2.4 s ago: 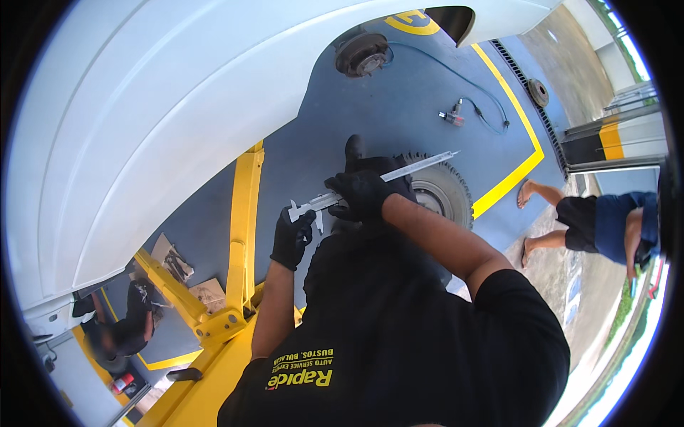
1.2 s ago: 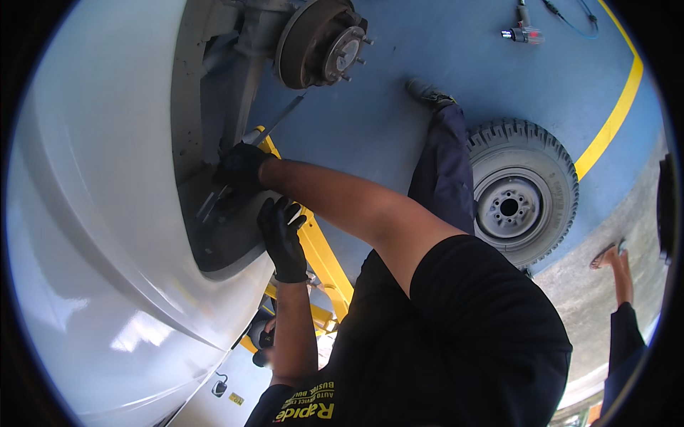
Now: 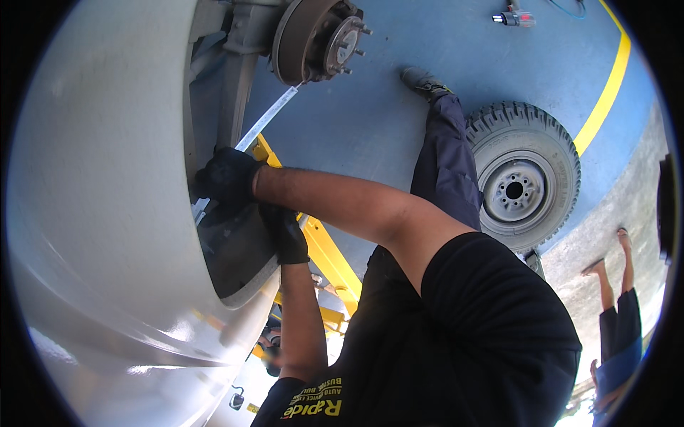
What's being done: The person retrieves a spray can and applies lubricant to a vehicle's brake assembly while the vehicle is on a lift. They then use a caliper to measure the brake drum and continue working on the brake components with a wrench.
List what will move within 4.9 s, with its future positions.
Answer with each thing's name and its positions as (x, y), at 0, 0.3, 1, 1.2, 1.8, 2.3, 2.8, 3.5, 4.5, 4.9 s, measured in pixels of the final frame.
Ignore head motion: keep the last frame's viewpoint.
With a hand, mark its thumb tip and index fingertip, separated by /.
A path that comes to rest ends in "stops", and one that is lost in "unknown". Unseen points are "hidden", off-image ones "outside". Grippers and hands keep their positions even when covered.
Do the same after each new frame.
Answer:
steel vernier caliper: (237, 153) (238, 152) (238, 156) (236, 156) (238, 156) (241, 156) (413, 137) hidden hidden hidden
left hand: (276, 201)/(272, 190) (270, 198)/(264, 185) (219, 222)/(221, 201) (217, 221)/(218, 199) (213, 220)/(216, 194) (214, 216)/(220, 189) (332, 224)/(347, 202) unknown
right hand: (208, 221)/(204, 195) (212, 225)/(210, 198) (226, 211)/(217, 194) (225, 210)/(218, 193) (227, 209)/(226, 188) (229, 208)/(226, 189) (363, 168)/(388, 149) unknown

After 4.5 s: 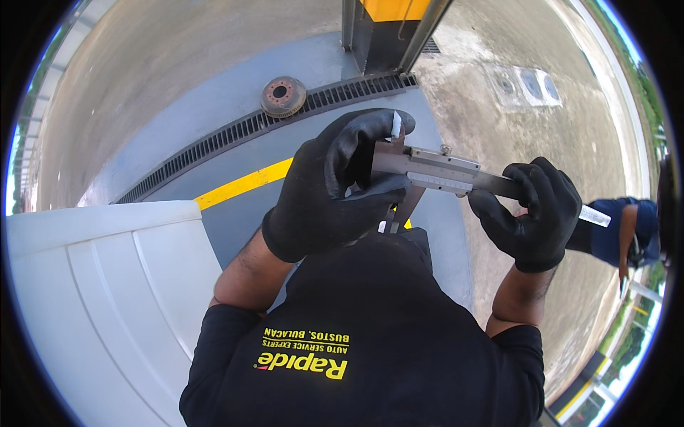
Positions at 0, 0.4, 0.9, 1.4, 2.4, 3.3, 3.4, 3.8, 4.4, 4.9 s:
steel vernier caliper: (483, 183) outside outside outside outside outside outside outside (134, 37) (90, 88)
left hand: (403, 184)/(409, 112) outside outside outside (146, 3)/outside outside outside outside (126, 62)/(127, 62) (82, 111)/(87, 103)
right hand: (472, 190)/(512, 179) outside outside outside outside outside outside outside (133, 42)/(135, 32) (91, 94)/(92, 89)

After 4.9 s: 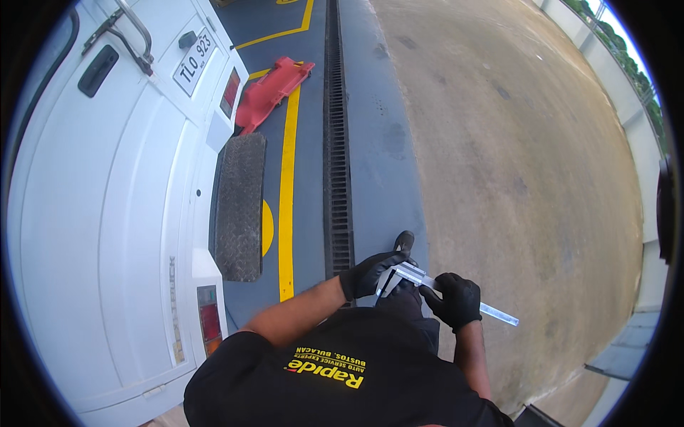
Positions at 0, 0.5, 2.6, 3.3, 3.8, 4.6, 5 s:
steel vernier caliper: (440, 288) (373, 89) outside (194, 16) (159, 41) (135, 64) (128, 74)
left hand: (404, 250)/(415, 266) (339, 64)/(352, 68) (275, 27)/(278, 32) (191, 44)/(191, 46) (177, 66)/(180, 65) (128, 87)/(129, 88) (122, 99)/(122, 101)
right hand: (423, 289)/(438, 286) (410, 88)/(417, 90) outside (194, 13)/(195, 14) (158, 37)/(159, 38) (133, 63)/(133, 63) (124, 74)/(125, 74)

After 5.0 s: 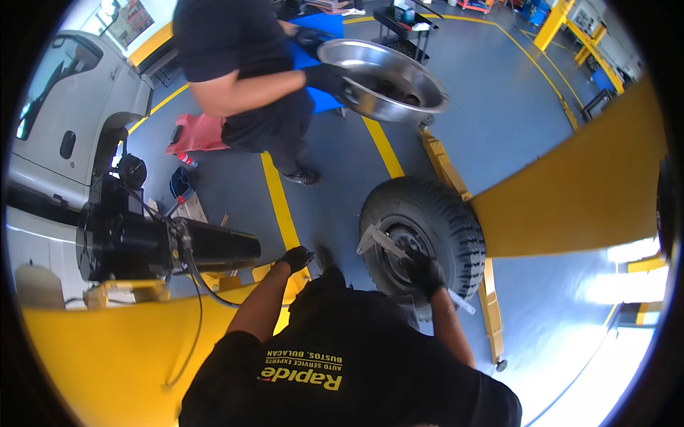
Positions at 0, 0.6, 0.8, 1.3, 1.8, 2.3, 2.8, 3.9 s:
steel vernier caliper: (415, 264) (362, 154) (332, 97) outside outside outside hidden hidden
left hand: (315, 257)/(311, 257) (292, 156)/(283, 156) (261, 164)/(244, 171) (252, 154)/(252, 162) (254, 139)/(254, 144) (276, 173)/(280, 184) (236, 175)/(246, 188) (132, 175)/(129, 177)
right hand: (408, 262)/(410, 255) (349, 149)/(353, 145) (332, 98)/(333, 94) (356, 2)/(355, 1) outside outside (283, 97)/(289, 102) (202, 147)/(202, 149)

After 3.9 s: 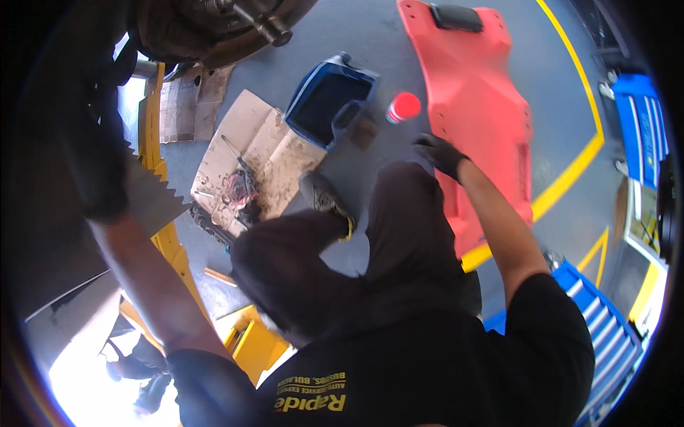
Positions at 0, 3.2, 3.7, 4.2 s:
piece of gray sandpaper: hidden (259, 63) (255, 70) (318, 30)
right hand: (418, 145)/(412, 148) (275, 27)/(228, 26) (262, 30)/(217, 30) (334, 16)/(315, 11)

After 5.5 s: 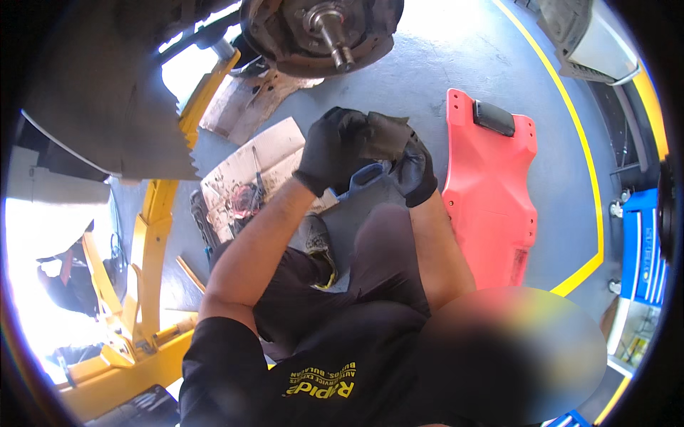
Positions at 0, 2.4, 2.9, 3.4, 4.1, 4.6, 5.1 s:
piece of gray sandpaper: (387, 137) (359, 78) (282, 81) (370, 77) (379, 62) (383, 60) (390, 68)
right hand: (407, 130)/(392, 118) (385, 63)/(376, 54) (308, 72)/(293, 63) (358, 59)/(346, 53) (395, 50)/(383, 49) (392, 46)/(384, 43) (399, 53)/(388, 48)

